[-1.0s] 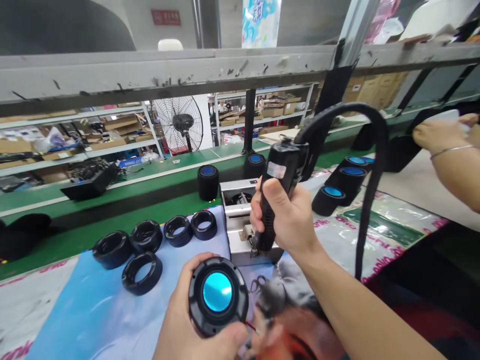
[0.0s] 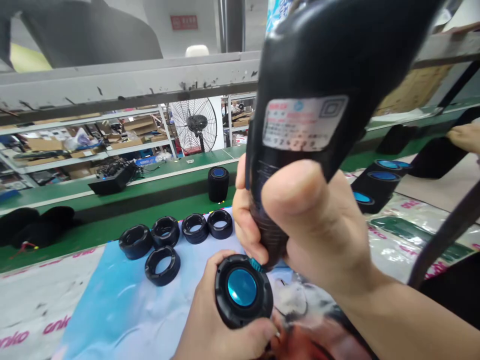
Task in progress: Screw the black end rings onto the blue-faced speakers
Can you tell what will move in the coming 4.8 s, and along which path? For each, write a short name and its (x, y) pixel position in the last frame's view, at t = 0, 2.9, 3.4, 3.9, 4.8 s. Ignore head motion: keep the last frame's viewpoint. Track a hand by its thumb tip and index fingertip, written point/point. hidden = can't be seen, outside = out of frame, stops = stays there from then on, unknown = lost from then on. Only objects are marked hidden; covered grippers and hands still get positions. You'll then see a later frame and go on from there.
black electric screwdriver: hidden hidden (308, 191) (314, 147) (368, 173)

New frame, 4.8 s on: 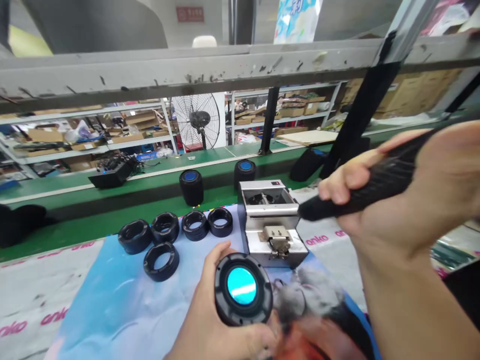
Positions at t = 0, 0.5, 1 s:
black electric screwdriver: (383, 175) (308, 200) (344, 156)
left hand: (282, 339)/(232, 247) (282, 333)/(229, 248) (284, 349)/(233, 250)
right hand: (376, 132)/(347, 161) (292, 185)/(294, 206) (322, 87)/(331, 122)

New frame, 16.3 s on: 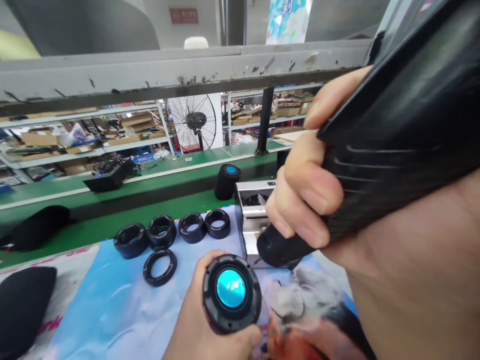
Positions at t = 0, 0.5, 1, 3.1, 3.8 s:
black electric screwdriver: hidden hidden (369, 135) (362, 156) (350, 180)
left hand: (258, 326)/(229, 257) (263, 328)/(235, 263) (254, 323)/(218, 249) (263, 339)/(223, 255) (254, 322)/(223, 253)

